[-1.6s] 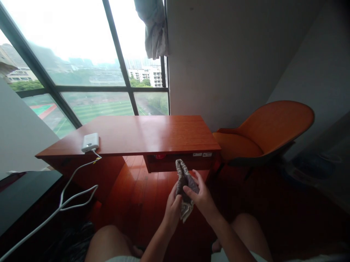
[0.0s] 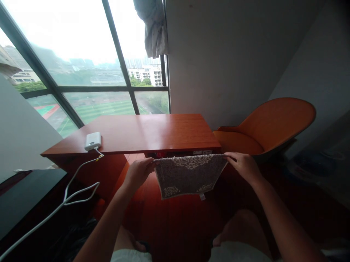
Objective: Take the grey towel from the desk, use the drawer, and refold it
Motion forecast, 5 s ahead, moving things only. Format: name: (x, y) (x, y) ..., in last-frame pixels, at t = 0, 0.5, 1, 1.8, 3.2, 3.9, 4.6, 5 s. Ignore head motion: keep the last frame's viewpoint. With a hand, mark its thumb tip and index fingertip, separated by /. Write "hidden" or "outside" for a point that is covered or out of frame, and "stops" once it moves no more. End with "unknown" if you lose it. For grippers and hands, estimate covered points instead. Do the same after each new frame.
grey patterned towel: (189, 175) (190, 173) (190, 171) (192, 171) (190, 197) (185, 182) (191, 169) (189, 152)
left hand: (156, 163)/(156, 167) (154, 162)/(155, 161) (155, 157)/(156, 153) (160, 156)/(160, 153) (191, 167)/(191, 166) (184, 165)/(186, 163) (169, 154)/(169, 150) (168, 120)/(167, 115)
right hand: (225, 157)/(222, 155) (226, 153)/(223, 150) (227, 154)/(225, 150) (230, 154)/(229, 151) (193, 167)/(192, 166) (201, 171)/(198, 163) (207, 155)/(203, 146) (205, 118)/(203, 114)

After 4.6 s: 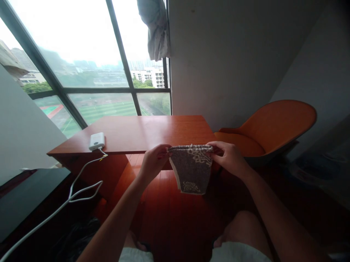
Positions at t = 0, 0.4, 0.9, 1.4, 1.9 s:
grey patterned towel: (192, 169) (190, 152) (182, 128) (183, 134) (183, 137)
left hand: (171, 155)/(171, 151) (171, 122)/(170, 117) (170, 105)/(171, 103) (172, 123)/(173, 123) (174, 150)/(180, 144)
right hand: (208, 155)/(205, 147) (206, 120)/(205, 116) (189, 102)/(190, 101) (194, 120)/(193, 118) (201, 150)/(193, 146)

